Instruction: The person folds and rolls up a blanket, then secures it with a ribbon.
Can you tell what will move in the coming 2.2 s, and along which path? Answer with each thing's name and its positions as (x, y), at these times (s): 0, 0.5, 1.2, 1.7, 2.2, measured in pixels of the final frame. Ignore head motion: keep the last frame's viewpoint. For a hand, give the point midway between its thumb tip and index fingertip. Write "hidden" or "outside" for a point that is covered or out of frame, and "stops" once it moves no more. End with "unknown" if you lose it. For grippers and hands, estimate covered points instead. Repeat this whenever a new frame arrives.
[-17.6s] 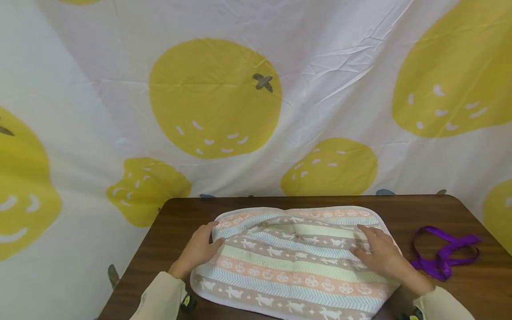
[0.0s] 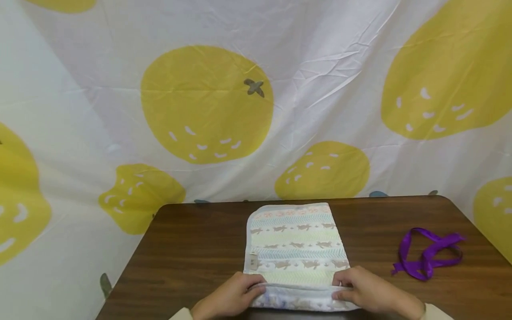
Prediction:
left hand: (269, 284) (268, 279) (272, 280) (279, 285) (273, 286)
right hand: (334, 289) (328, 280) (325, 276) (319, 286) (326, 289)

